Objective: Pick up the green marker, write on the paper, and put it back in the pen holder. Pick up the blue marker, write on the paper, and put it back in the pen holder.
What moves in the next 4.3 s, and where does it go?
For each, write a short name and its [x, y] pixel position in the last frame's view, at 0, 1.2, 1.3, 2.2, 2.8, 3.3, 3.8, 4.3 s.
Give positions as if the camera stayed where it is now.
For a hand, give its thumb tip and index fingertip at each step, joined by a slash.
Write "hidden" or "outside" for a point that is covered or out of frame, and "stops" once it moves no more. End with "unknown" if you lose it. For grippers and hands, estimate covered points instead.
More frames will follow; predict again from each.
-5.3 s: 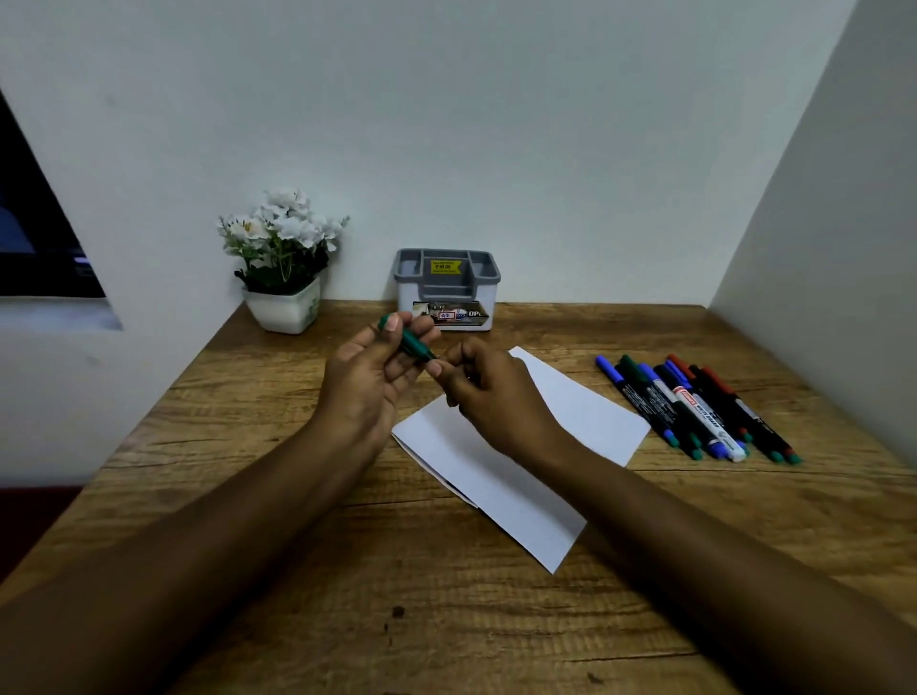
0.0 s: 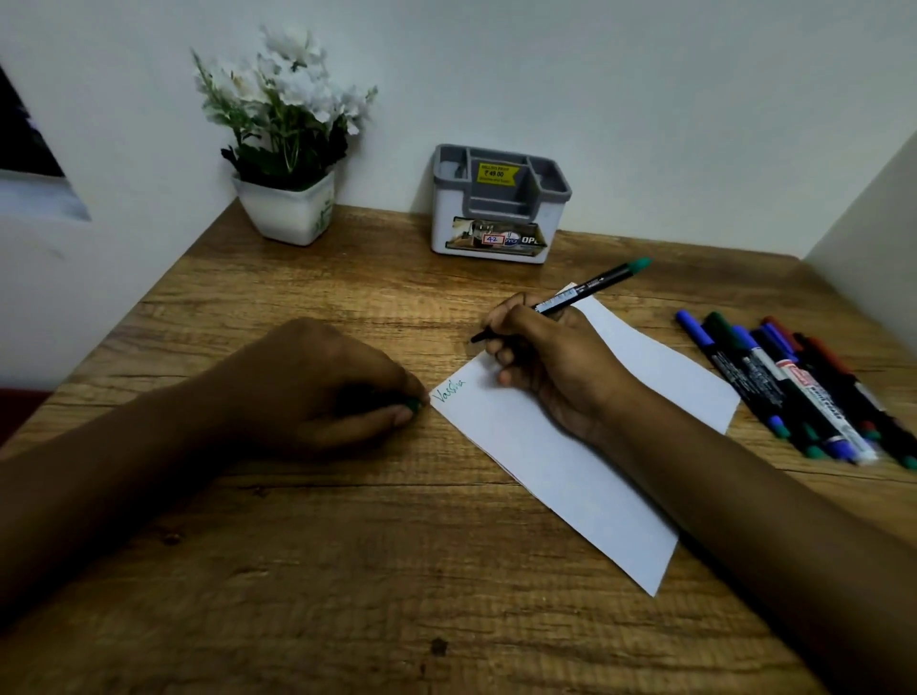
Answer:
green marker: [560, 299] [581, 282] [546, 281] [587, 211] [472, 78] [448, 154] stops
left hand: [414, 396]/[421, 377] [399, 249]/[414, 234] [400, 249]/[416, 236] [407, 297]/[399, 248] [432, 364]/[408, 292] [431, 358]/[408, 297] [440, 363]/[414, 307] [438, 363]/[419, 306]
right hand: [489, 318]/[489, 321] [542, 257]/[538, 270] [529, 261]/[525, 271] [570, 250]/[554, 171] [462, 90]/[483, 62] [446, 149]/[462, 137] [666, 281]/[675, 272] [691, 328]/[722, 334]

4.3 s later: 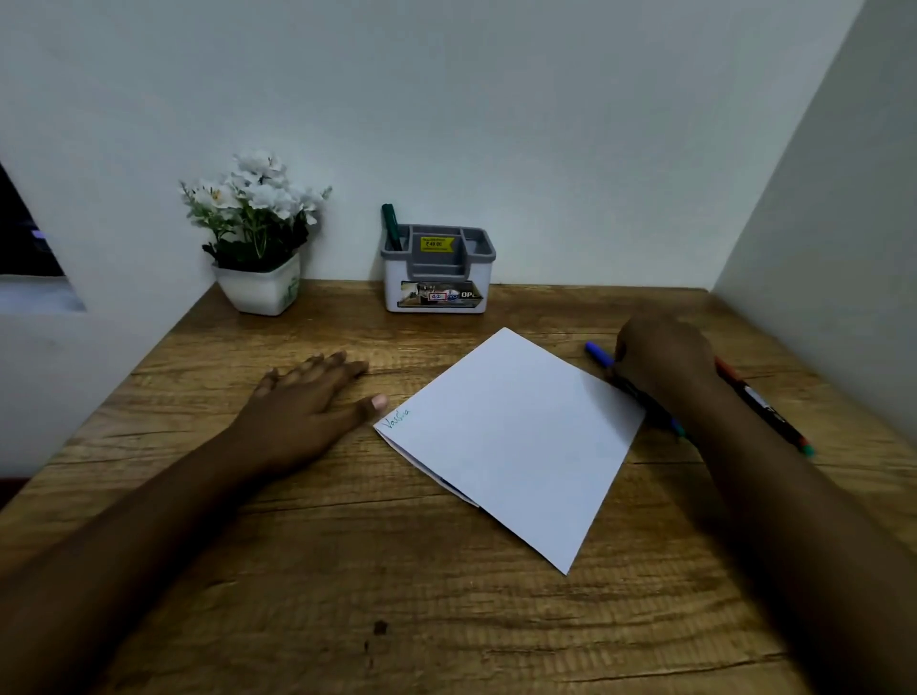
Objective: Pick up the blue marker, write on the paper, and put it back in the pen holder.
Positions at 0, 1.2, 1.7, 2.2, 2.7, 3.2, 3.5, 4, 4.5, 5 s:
blue marker: [633, 388] [375, 359] [384, 360] [470, 355] [470, 364] [446, 380] [436, 385] [436, 383] stops
left hand: [381, 399]/[372, 356] [339, 308]/[359, 304] [305, 303]/[323, 297] [318, 330]/[341, 324] [395, 413]/[395, 368] [392, 419]/[400, 374] stops
right hand: [604, 354]/[631, 356] [376, 367]/[386, 362] [381, 371]/[392, 376] [480, 318]/[458, 306] [429, 369]/[414, 368] [413, 416]/[405, 420] [404, 424]/[398, 429] [411, 424]/[407, 430] [409, 417]/[405, 424] [413, 413]/[408, 420]

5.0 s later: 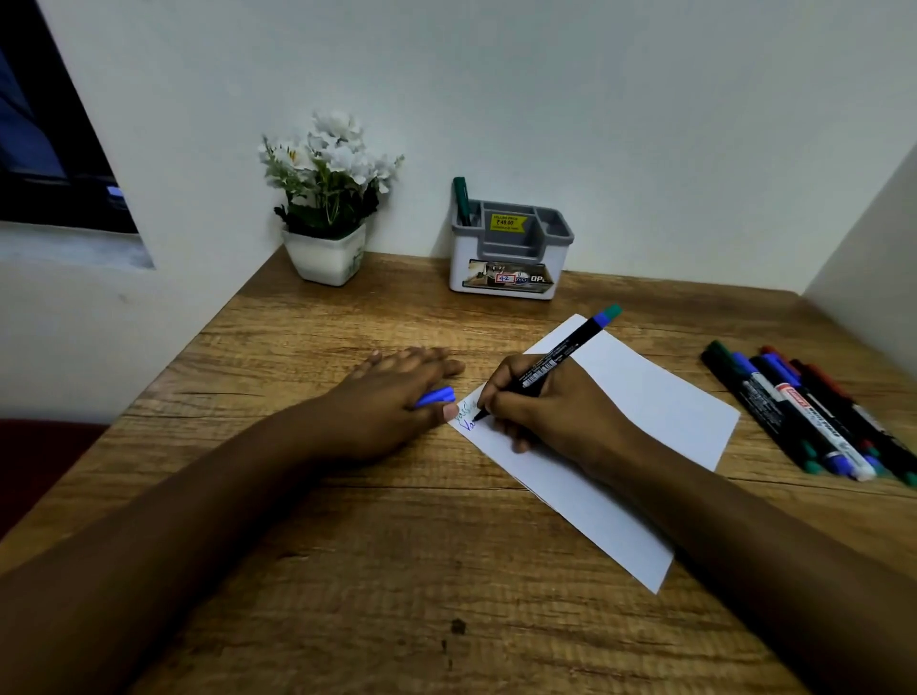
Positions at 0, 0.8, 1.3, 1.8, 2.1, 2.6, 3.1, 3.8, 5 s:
blue marker: [549, 363] [554, 359] [557, 356] [556, 358] [556, 364] [562, 360] [583, 352] [582, 339] [553, 333]
left hand: [459, 404]/[469, 358] [458, 405]/[470, 358] [459, 405]/[469, 358] [458, 406]/[470, 358] [460, 405]/[470, 357] [459, 405]/[468, 358] [448, 402]/[439, 391] [420, 305]/[436, 287] [456, 317]/[470, 303]
right hand: [486, 398]/[482, 405] [488, 393]/[488, 404] [494, 390]/[495, 400] [486, 382]/[486, 393] [487, 398]/[482, 402] [495, 393]/[495, 405] [505, 370]/[506, 369] [536, 324]/[505, 331] [509, 329]/[507, 318]

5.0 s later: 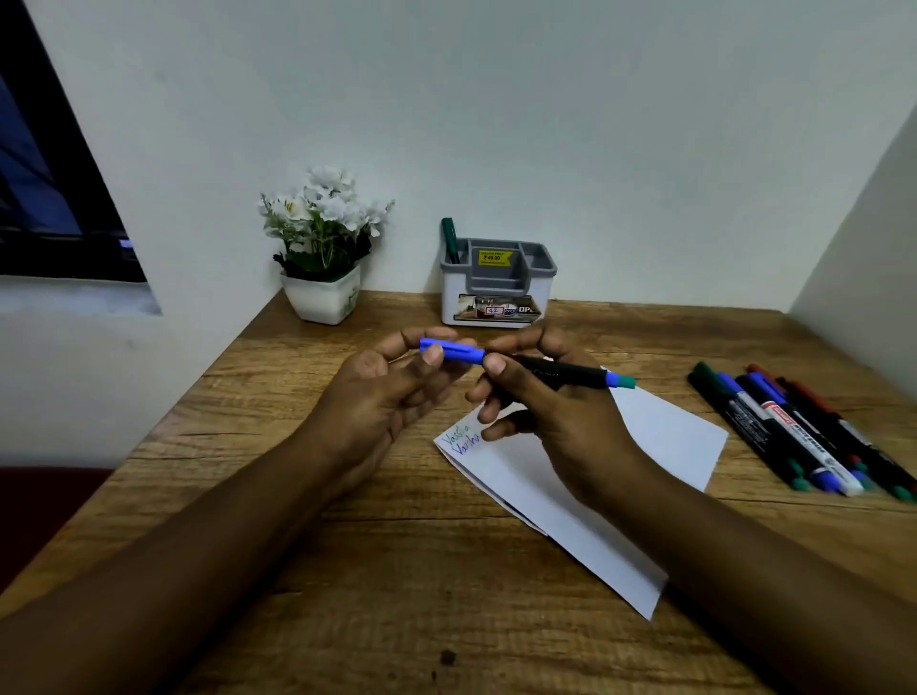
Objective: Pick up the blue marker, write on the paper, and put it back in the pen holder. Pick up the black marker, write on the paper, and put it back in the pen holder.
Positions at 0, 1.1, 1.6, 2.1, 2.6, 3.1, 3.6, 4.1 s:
blue marker: [527, 365] [449, 240] stops
black marker: [747, 431] hidden hidden [742, 427] [655, 392] [517, 417] [478, 382] [566, 384]
left hand: [440, 353]/[454, 338] [461, 427]/[455, 374] [463, 426]/[453, 377] [463, 426]/[453, 379] [465, 426]/[455, 380] [464, 361]/[486, 345] [425, 334]/[442, 333] [391, 330]/[407, 324]
right hand: [489, 362]/[486, 352] [443, 249]/[460, 243] [590, 327]/[594, 320] [698, 390]/[703, 383] [614, 349]/[609, 349] [478, 382]/[489, 385] [457, 373]/[461, 394] [541, 352]/[529, 321]

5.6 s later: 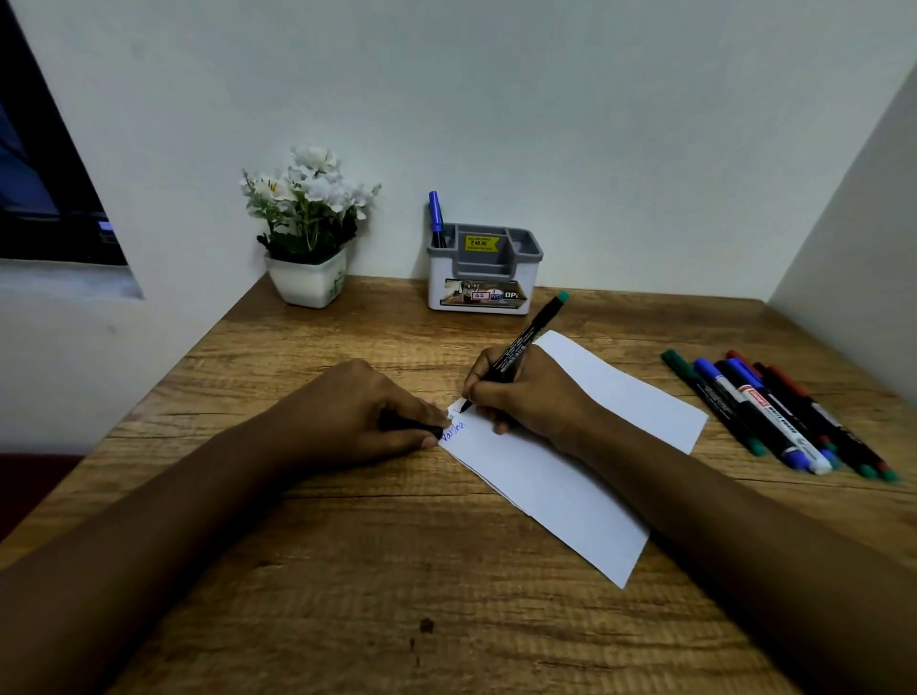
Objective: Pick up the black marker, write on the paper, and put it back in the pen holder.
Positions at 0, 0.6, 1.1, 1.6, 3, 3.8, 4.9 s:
black marker: [516, 351] [514, 351] [517, 347] [520, 344] [553, 332] [632, 292] [615, 306]
left hand: [436, 443]/[455, 420] [438, 443]/[457, 418] [434, 442]/[456, 419] [434, 444]/[455, 420] [445, 441]/[457, 419] [506, 266]/[505, 266] [535, 299]/[532, 281]
right hand: [466, 389]/[465, 392] [468, 388]/[463, 390] [470, 386]/[468, 390] [472, 380]/[470, 387] [496, 353]/[496, 360] [571, 294]/[561, 282] [586, 298]/[588, 297]

